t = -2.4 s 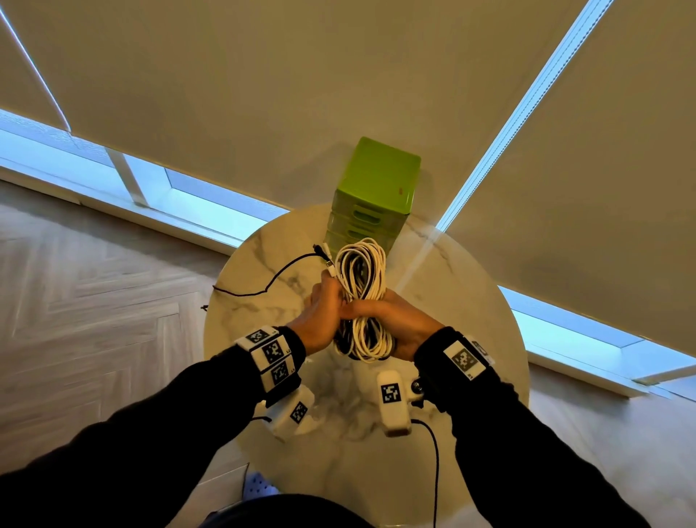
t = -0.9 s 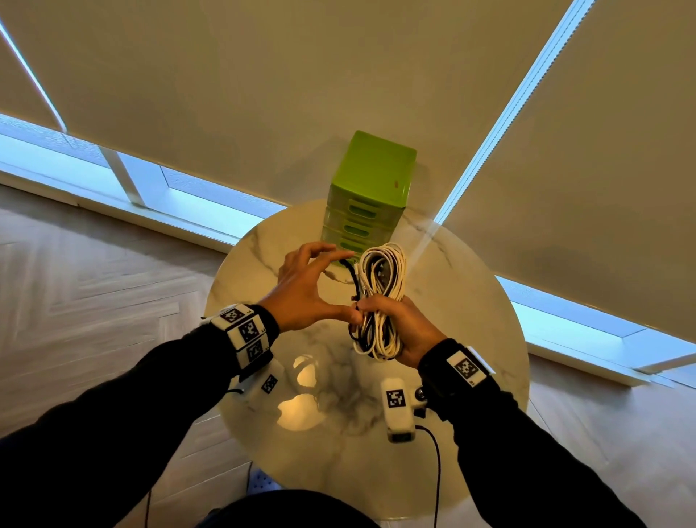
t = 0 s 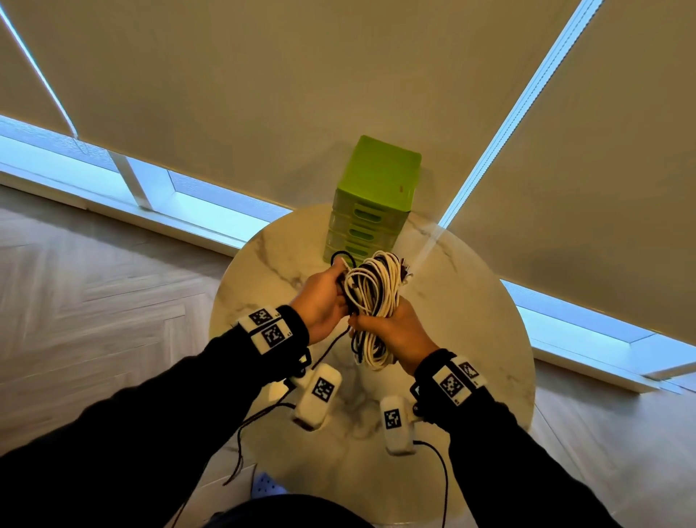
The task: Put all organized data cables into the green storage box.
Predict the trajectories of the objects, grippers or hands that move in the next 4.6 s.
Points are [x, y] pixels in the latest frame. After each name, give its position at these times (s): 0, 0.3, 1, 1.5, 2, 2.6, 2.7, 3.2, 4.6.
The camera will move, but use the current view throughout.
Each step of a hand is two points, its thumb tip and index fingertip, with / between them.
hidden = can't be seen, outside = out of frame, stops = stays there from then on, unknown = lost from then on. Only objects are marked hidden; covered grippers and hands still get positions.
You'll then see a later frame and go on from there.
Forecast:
bundle of black and white cables: [373, 305] [374, 306] [392, 311] [387, 313] [406, 290] [395, 307] [385, 309] [379, 306] [398, 284]
left hand: [340, 259]/[366, 275] [350, 267]/[377, 277] [360, 319]/[364, 300] [366, 322]/[355, 306] [368, 333]/[363, 357] [334, 278]/[328, 290] [338, 265]/[341, 274] [346, 261]/[365, 272] [368, 325]/[349, 341]
right hand: [353, 322]/[354, 302] [357, 322]/[354, 299] [374, 312]/[372, 310] [371, 320]/[365, 317] [391, 284]/[387, 292] [376, 319]/[373, 310] [367, 323]/[367, 317] [357, 316]/[361, 287] [385, 280]/[374, 289]

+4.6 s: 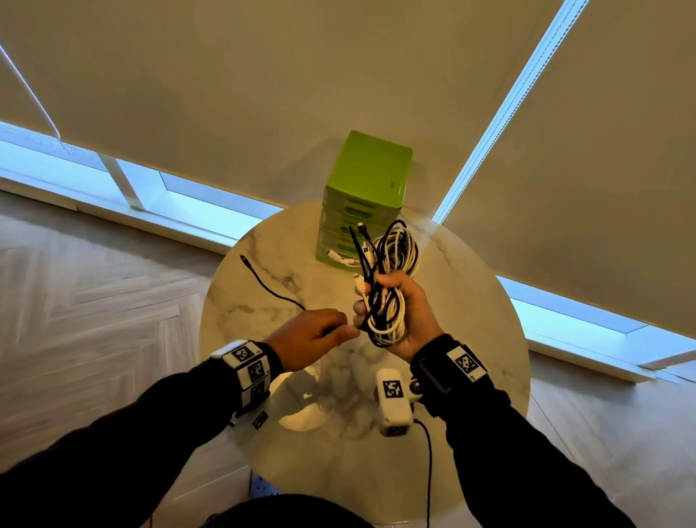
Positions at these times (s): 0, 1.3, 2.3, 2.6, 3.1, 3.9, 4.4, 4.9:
bundle of black and white cables: [387, 283] [359, 308] [380, 290] [382, 287] [379, 288] [392, 298] [388, 316] [372, 324]
translucent drawer with green handle: [339, 258] [339, 258] [339, 258] [339, 258] [339, 258] [345, 259] [339, 279] [330, 297]
left hand: [357, 326]/[339, 342] [323, 296]/[334, 285] [334, 291]/[337, 292] [346, 307]/[345, 294] [344, 310]/[360, 294] [347, 267]/[350, 266] [333, 293]/[342, 301] [322, 326]/[330, 334]
right hand: [373, 279]/[362, 289] [342, 323]/[341, 288] [360, 297]/[367, 291] [360, 290]/[365, 285] [361, 294]/[367, 277] [377, 307]/[385, 281] [374, 328]/[379, 298] [354, 333]/[361, 306]

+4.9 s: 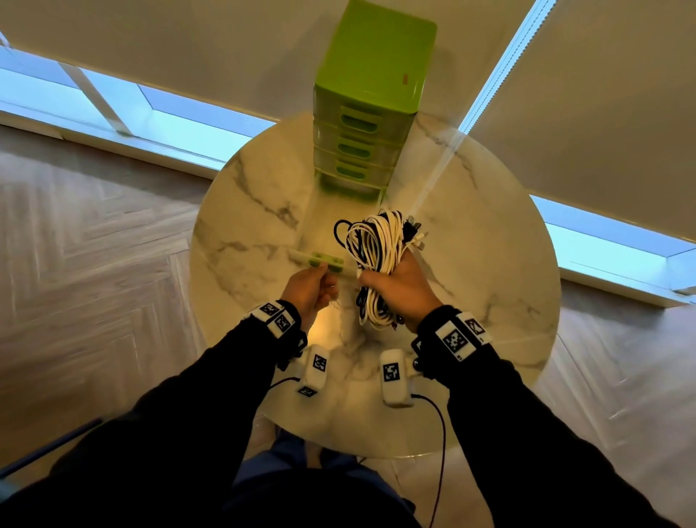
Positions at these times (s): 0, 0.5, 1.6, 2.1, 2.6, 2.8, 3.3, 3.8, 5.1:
bundle of black and white cables: [378, 266] [338, 220] [336, 218] [335, 225] [335, 223] [338, 217] [339, 216] [339, 209] [350, 184]
translucent drawer with green handle: [332, 232] [326, 229] [332, 231] [332, 231] [332, 231] [332, 231] [332, 231] [333, 219] [349, 195]
left hand: [323, 265]/[333, 273] [306, 245]/[297, 225] [350, 199]/[335, 193] [343, 205]/[339, 198] [334, 203]/[341, 192] [328, 202]/[338, 193] [329, 181]/[309, 156] [332, 178]/[325, 138] [333, 193]/[320, 146]
right hand: [357, 276]/[365, 244] [314, 220]/[329, 213] [317, 216]/[357, 219] [316, 226]/[356, 193] [316, 225]/[354, 194] [320, 236]/[332, 209] [312, 262]/[324, 227] [320, 252]/[325, 210] [370, 208]/[390, 184]

